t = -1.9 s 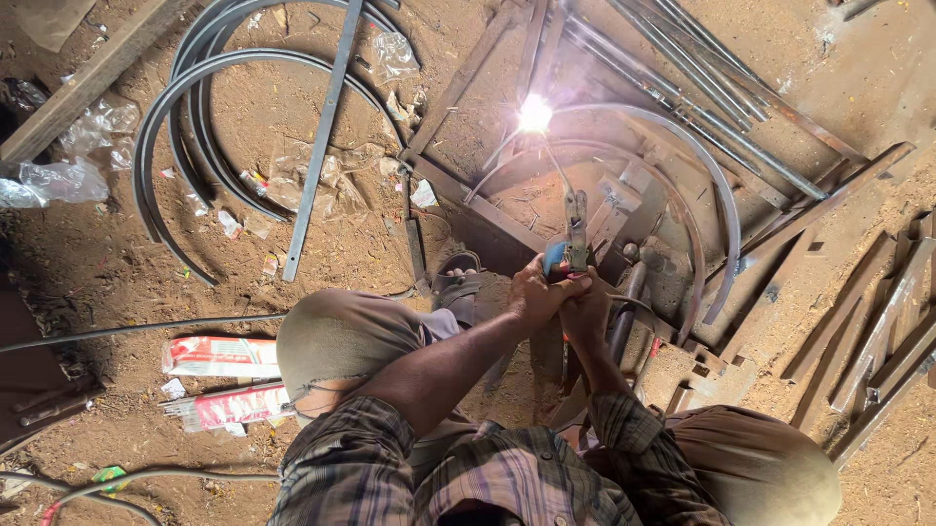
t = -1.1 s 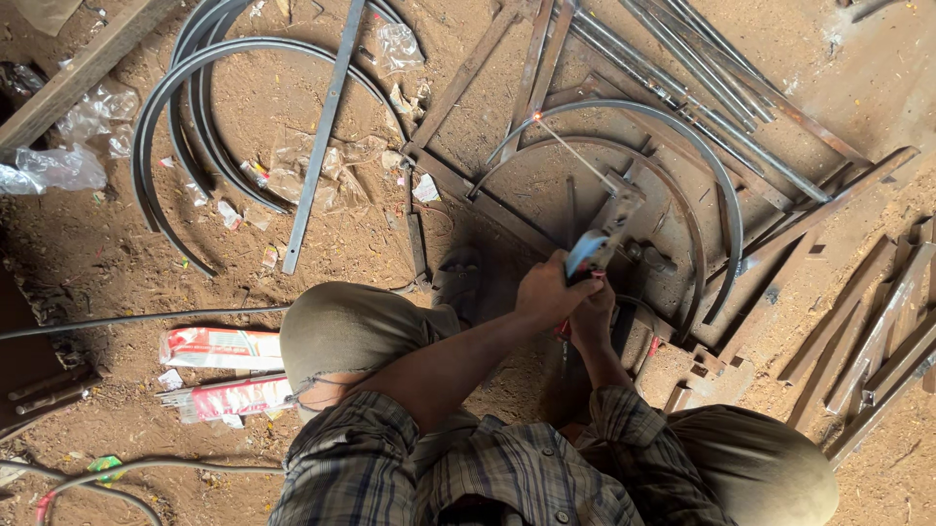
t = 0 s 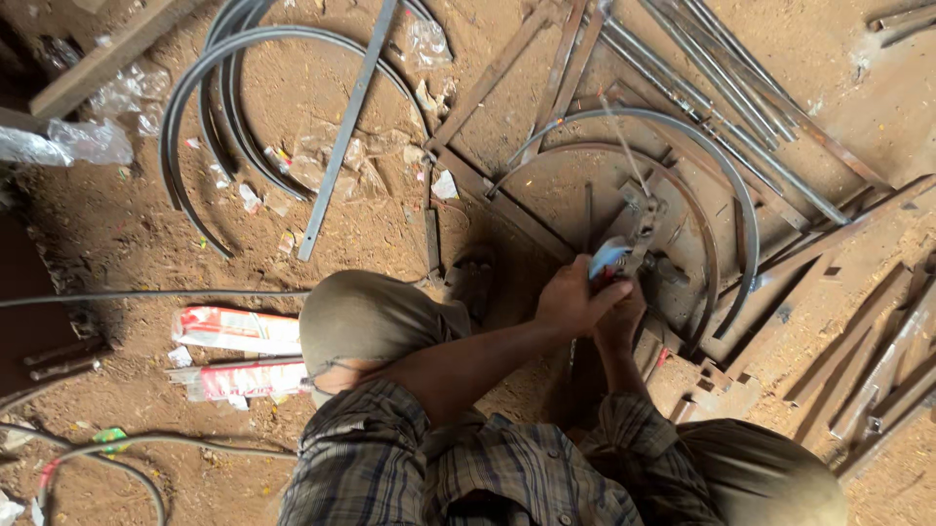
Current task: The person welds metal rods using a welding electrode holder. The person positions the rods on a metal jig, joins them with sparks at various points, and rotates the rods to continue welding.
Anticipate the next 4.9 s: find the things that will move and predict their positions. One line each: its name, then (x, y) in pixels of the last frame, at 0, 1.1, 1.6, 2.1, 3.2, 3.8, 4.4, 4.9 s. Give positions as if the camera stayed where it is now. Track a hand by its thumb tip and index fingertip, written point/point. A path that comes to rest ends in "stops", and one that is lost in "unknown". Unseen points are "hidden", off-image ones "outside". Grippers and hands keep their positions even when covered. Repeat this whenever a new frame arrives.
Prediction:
welding electrode holder with blue and red handle: (626, 248) (588, 244) stops
left hand: (620, 287)/(590, 267) (601, 284)/(568, 277) stops
right hand: (613, 274)/(606, 264) (579, 279)/(588, 277) stops

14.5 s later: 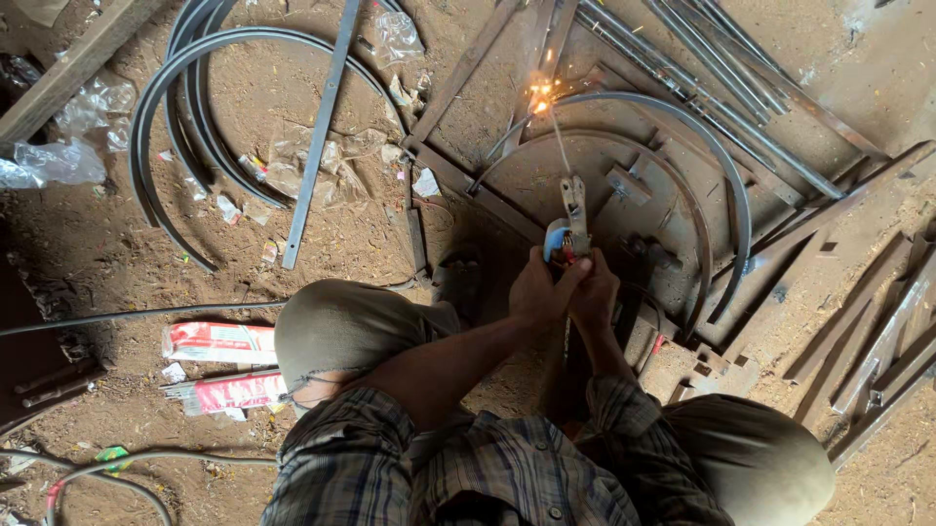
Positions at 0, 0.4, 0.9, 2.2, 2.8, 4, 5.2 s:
welding electrode holder with blue and red handle: (573, 228) (562, 229) (562, 230) (559, 229) (601, 234) (736, 338) (864, 467)
metal frame of curved strip, angle bars and cross rod: (702, 131) (702, 131) (702, 131) (702, 131) (702, 131) (702, 131) (672, 144)
left hand: (583, 266)/(552, 262) (579, 270)/(547, 267) (578, 266)/(546, 266) (576, 266)/(544, 270) (607, 276)/(570, 265) (693, 401)/(692, 344) (689, 189)/(735, 152)
right hand: (575, 256)/(572, 256) (562, 263)/(570, 262) (569, 260)/(569, 259) (555, 265)/(566, 260) (589, 264)/(592, 257) (681, 339)/(699, 327) (796, 455)/(806, 454)

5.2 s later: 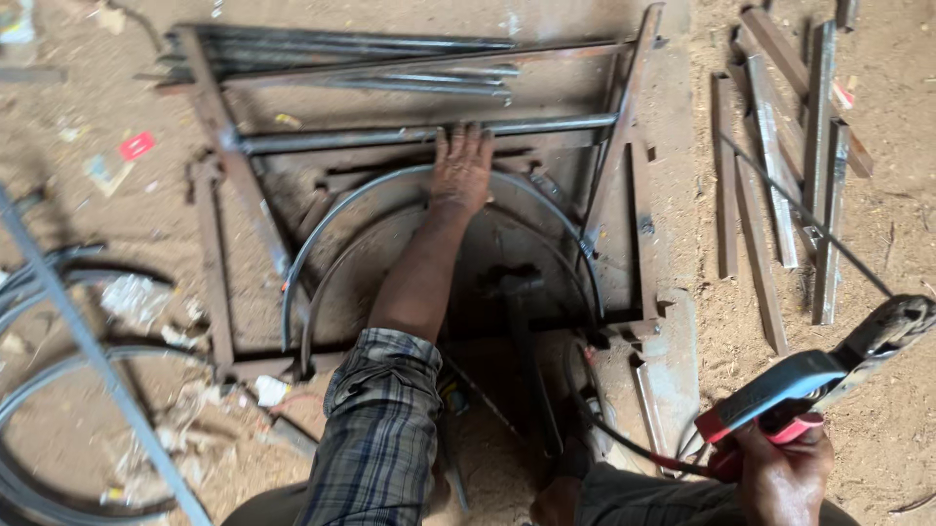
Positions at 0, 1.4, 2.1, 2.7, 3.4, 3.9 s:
welding electrode holder with blue and red handle: (804, 383) (813, 343) (779, 327) (778, 358) (625, 405) (610, 398)
metal frame of curved strip, angle bars and cross rod: (434, 164) (239, 124) (244, 19) (252, 59) (233, 53) (221, 44)
left hand: (483, 188)/(485, 129) (202, 154)/(37, 63) (258, 39)/(9, 45) (198, 76)/(1, 4) (92, 45)/(3, 25) (83, 42)/outside
right hand: (738, 413)/(747, 405) (751, 351)/(785, 343) (709, 342)/(741, 326) (689, 372)/(704, 363) (574, 449)/(606, 418) (561, 436)/(588, 408)

